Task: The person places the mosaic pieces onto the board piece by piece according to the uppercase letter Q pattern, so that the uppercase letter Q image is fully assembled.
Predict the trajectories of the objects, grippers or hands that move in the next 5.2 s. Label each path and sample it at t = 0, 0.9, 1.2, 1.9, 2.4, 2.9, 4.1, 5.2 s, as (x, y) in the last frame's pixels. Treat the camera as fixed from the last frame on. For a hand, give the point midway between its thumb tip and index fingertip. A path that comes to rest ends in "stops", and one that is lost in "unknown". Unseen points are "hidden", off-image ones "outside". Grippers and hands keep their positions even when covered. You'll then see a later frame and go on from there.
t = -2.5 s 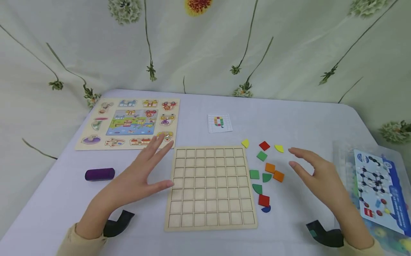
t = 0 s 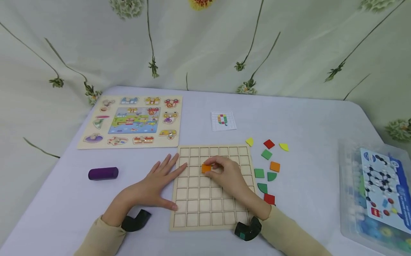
orange square tile: (275, 166) (275, 166) (275, 166) (275, 167) (275, 166) (244, 159) (204, 181) (204, 181)
right hand: (196, 169) (209, 161) (260, 157) (266, 166) (266, 167) (235, 159) (195, 179) (251, 173)

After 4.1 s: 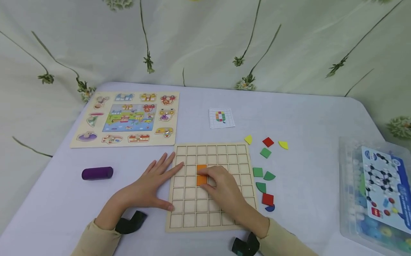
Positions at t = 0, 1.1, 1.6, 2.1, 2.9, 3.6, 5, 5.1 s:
green square tile: (258, 172) (258, 172) (257, 169) (226, 165) (223, 170) stops
green square tile: (265, 153) (265, 153) (265, 153) (265, 153) (265, 153) (265, 153) (240, 166) (234, 170)
right hand: (192, 179) (249, 172) (250, 171) (220, 169) (214, 170) (262, 151) (232, 166) (227, 171)

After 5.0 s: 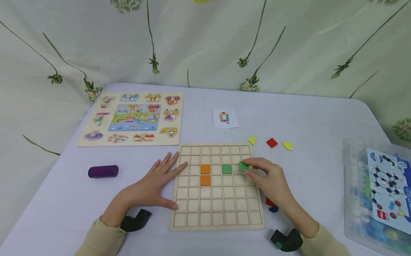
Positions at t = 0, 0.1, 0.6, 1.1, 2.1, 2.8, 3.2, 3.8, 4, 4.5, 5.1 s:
green square tile: (244, 166) (238, 170) (229, 178) stops
red square tile: (272, 143) (272, 143) (272, 143) (272, 143) (272, 143) (270, 142) (251, 140) (216, 156) stops
right hand: (236, 167) (231, 171) (220, 179) (218, 181) (264, 141) (261, 141) (242, 140) (205, 156) (205, 158) (205, 157) (250, 150)

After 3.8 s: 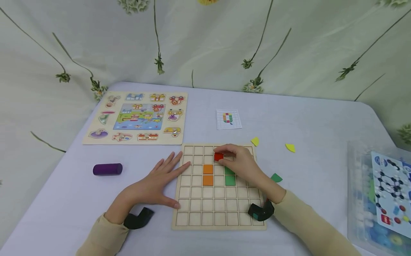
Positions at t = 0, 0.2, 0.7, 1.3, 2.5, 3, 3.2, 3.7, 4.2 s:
red square tile: (273, 201) (273, 201) (273, 201) (273, 201) (271, 199) (269, 195) (252, 186) (222, 188) (219, 191)
right hand: (208, 156) (208, 158) (209, 157) (253, 151) (263, 198) (260, 195) (245, 187) (214, 189) (210, 193)

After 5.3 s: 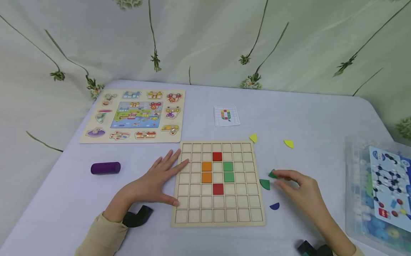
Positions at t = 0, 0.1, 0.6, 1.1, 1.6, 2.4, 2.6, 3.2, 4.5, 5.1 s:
green quarter-circle tile: (265, 183) (265, 183) (264, 183) (256, 176) (209, 185) (207, 189) stops
green quarter-circle tile: (273, 174) (273, 174) (273, 174) (273, 174) (273, 174) (273, 174) (273, 174) hidden (273, 172) (245, 178)
right hand: (265, 178) (264, 180) (257, 185) (248, 179) (201, 187) (198, 191) (198, 190) (231, 172) (262, 171) (235, 179)

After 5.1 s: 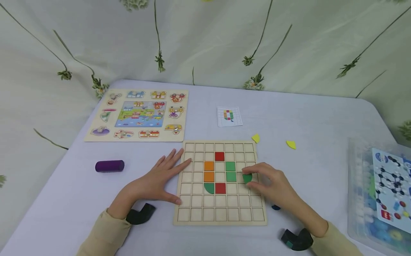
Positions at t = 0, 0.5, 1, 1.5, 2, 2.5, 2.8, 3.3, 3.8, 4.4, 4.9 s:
green quarter-circle tile: (247, 178) (231, 188) stops
yellow quarter-circle tile: (256, 138) (256, 138) (256, 138) (256, 138) (256, 138) (256, 138) (256, 138) (257, 136) (257, 136) (244, 140) (232, 154)
right hand: (237, 179) (220, 188) (220, 188) (221, 188) (237, 160) (252, 138) (249, 137) (248, 135) (247, 134) (235, 140) (221, 154)

